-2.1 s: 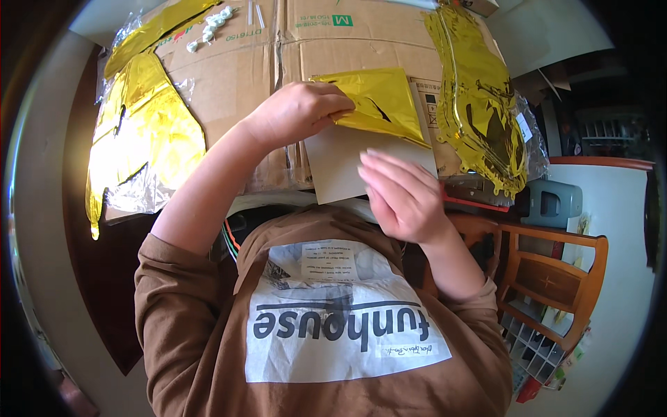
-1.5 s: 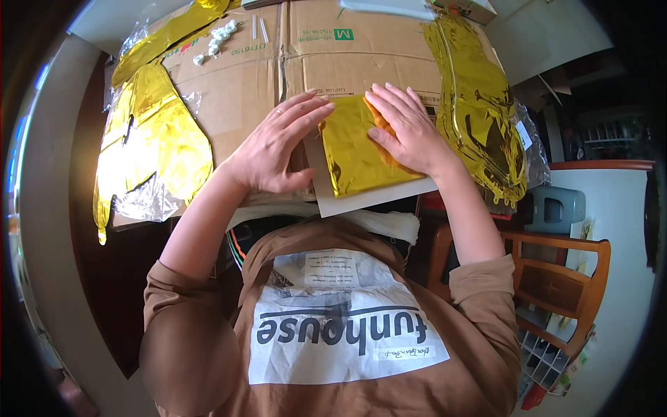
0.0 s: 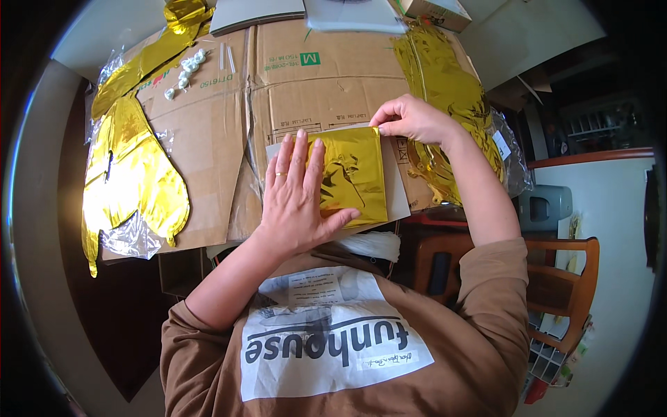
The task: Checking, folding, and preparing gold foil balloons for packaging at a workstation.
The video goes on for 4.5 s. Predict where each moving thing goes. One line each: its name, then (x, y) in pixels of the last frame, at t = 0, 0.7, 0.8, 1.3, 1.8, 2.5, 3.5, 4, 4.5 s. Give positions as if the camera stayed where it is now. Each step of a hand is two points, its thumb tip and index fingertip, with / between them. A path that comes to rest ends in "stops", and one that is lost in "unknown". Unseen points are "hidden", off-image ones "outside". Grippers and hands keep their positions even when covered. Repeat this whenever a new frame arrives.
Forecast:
folded gold foil balloon: (342, 179) (348, 179) (348, 180) (349, 180) (351, 192) (340, 194) (336, 200) (344, 194) (343, 202)
gray cardboard backing card: (339, 181) (341, 181) (341, 182) (341, 183) (342, 194) (337, 197) stops
left hand: (355, 213)/(316, 142) (352, 200)/(314, 138) (351, 200)/(314, 139) (350, 200)/(316, 140) (352, 209)/(321, 147) (304, 223)/(280, 156) (339, 219)/(314, 157) (337, 211)/(316, 146) (333, 214)/(312, 151)
right hand: (380, 132)/(373, 129) (380, 131)/(379, 129) (380, 131)/(379, 130) (375, 130)/(382, 136) (379, 143)/(389, 146) (347, 185)/(351, 140) (347, 178)/(347, 146) (377, 153)/(379, 150) (380, 159)/(390, 163)

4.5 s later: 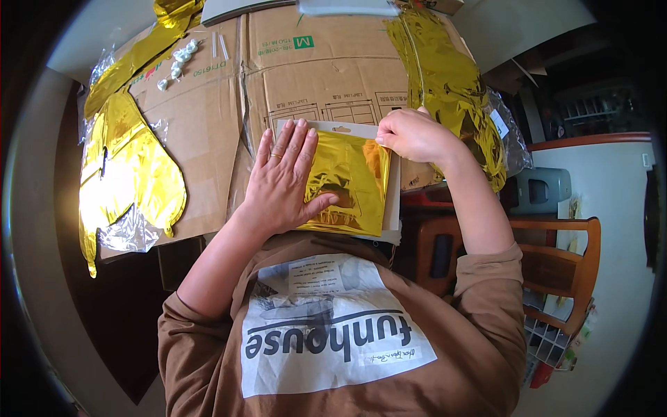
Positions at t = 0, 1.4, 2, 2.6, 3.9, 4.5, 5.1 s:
folded gold foil balloon: (344, 181) (336, 171) stops
gray cardboard backing card: (337, 179) (336, 169) (337, 165) (332, 167) stops
left hand: (334, 194)/(310, 131) (276, 167)/(283, 146) (287, 176)/(293, 156) (286, 176)/(290, 145) (287, 139)/(279, 133) (285, 137)/(281, 136) (282, 137)/(278, 133)
right hand: (379, 138)/(389, 141) (345, 165)/(356, 117) (349, 165)/(357, 116) unknown

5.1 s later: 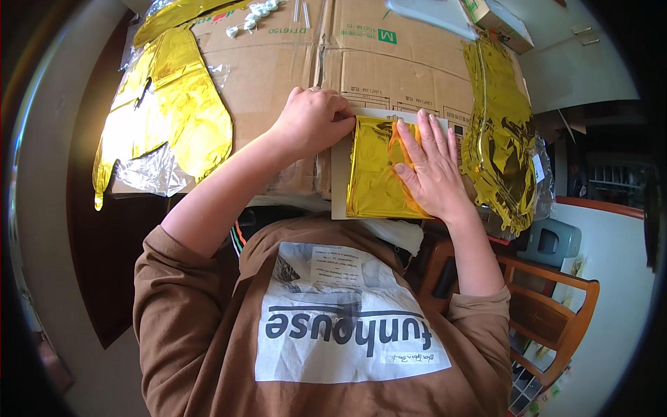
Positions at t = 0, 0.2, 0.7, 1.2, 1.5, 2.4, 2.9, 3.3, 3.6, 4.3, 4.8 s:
folded gold foil balloon: (388, 169) (388, 169) (388, 169) (388, 169) (384, 168) (389, 169) (390, 168) (387, 169) (386, 161) (393, 149) (395, 149)
gray cardboard backing card: (388, 166) (388, 166) (388, 166) (388, 166) (383, 165) (387, 165) (388, 165) (385, 165) (385, 159) (392, 146) (394, 146)
left hand: (347, 119)/(342, 115) (349, 121)/(343, 118) (354, 121)/(338, 120) (350, 127)/(349, 108) (384, 185)/(372, 128) (385, 186)/(370, 124) (360, 197)/(355, 106) (379, 200)/(366, 127) (368, 202)/(364, 120) (367, 196)/(372, 116) (365, 203)/(371, 118)

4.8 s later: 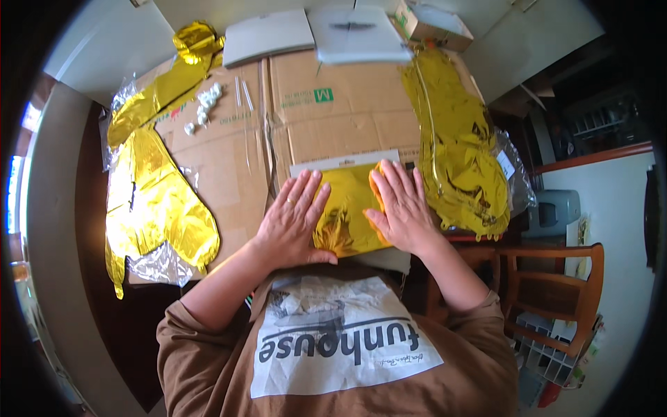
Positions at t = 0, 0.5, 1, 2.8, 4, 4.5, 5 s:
folded gold foil balloon: (349, 211) (349, 202) (348, 201) (354, 258) (354, 252) (333, 263) (327, 260)
gray cardboard backing card: (349, 206) (349, 200) (348, 197) (353, 260) (356, 254) (329, 258) (327, 258)
clear plastic bag with warning text: (356, 34) (351, 33) (354, 30) (326, 205) (291, 223) stops
left hand: (338, 259)/(325, 184) (337, 249)/(325, 184) (315, 116)/(312, 86) (313, 187)/(308, 188) (298, 212)/(296, 185) (326, 249)/(328, 209) (311, 249)/(289, 197)
right hand: (372, 208)/(379, 170) (362, 40)/(376, 41) (366, 31)/(376, 32) (396, 256)/(388, 257) (381, 264)/(375, 267) (359, 264)/(348, 263) (353, 274)/(344, 272)

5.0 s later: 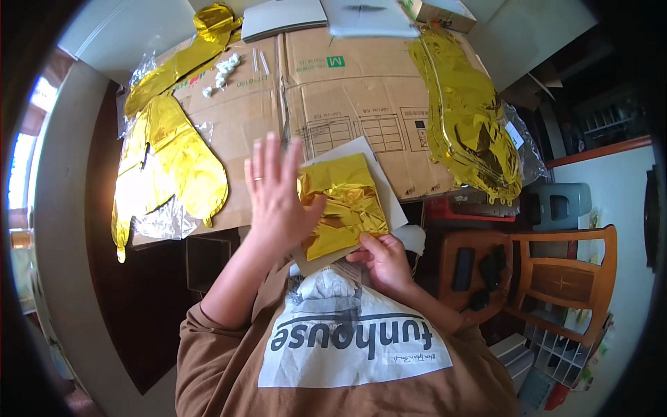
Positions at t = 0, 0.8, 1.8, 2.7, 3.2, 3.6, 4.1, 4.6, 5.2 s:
folded gold foil balloon: (338, 206) (347, 196) (325, 208) (328, 197) (331, 176) (330, 165) (342, 136) stops
gray cardboard backing card: (338, 204) (346, 197) (326, 209) (329, 200) (331, 179) (330, 168) (341, 137) stops
clear plastic bag with warning text: (302, 151) (303, 163) (312, 196) (327, 195) (330, 181) (330, 170) (341, 139) stops
left hand: (322, 202)/(301, 142) (263, 164)/(242, 146) (312, 276)/(321, 239) (300, 249)/(283, 212) (298, 239)/(297, 224) (299, 224)/(279, 194) (314, 191)/(309, 172) (322, 189)/(320, 182) (323, 192)/(322, 183)
right hand: (365, 232)/(355, 231) (379, 224)/(370, 227) (371, 236)/(366, 240) (386, 237)/(382, 202) (389, 228)/(382, 215) (385, 209)/(384, 206) (399, 180)/(417, 182) (346, 208)/(346, 182) (342, 218)/(340, 187)

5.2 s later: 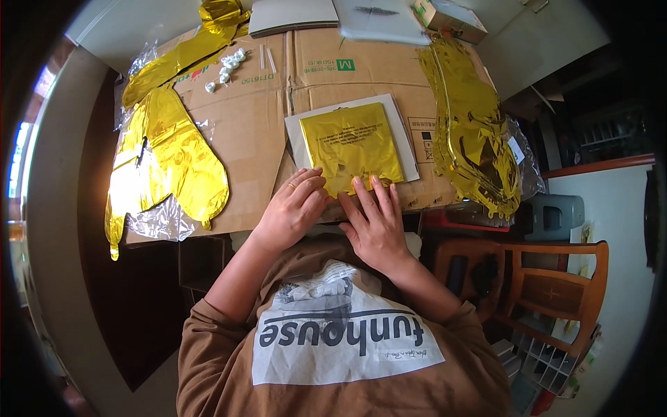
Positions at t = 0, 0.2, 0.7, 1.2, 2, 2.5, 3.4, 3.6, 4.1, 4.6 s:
gray cardboard backing card: (351, 145) (353, 146) (349, 144) (348, 151) (336, 151) (347, 149) (349, 146) stops
clear plastic bag with warning text: (351, 145) (353, 146) (351, 144) (349, 152) (338, 151) (348, 148) (350, 144) stops
translucent plastic straw: (272, 60) (272, 60) (272, 60) (272, 60) (284, 65) (400, 96) (412, 182) (415, 184) (399, 160) (395, 158)
left hand: (326, 199)/(326, 192) (326, 200)/(326, 191) (355, 193)/(349, 144) (352, 210)/(354, 159) (357, 207)/(353, 161) (348, 204)/(349, 170) (366, 186)/(363, 168) stops
right hand: (343, 226)/(343, 195) (349, 225)/(350, 200) (384, 178)/(393, 139) (391, 156)/(387, 122) (273, 58)/(283, 51) (402, 108)/(404, 106) (433, 196)/(431, 189) (435, 198)/(433, 190) (414, 177)/(413, 165) (401, 177)/(400, 156)

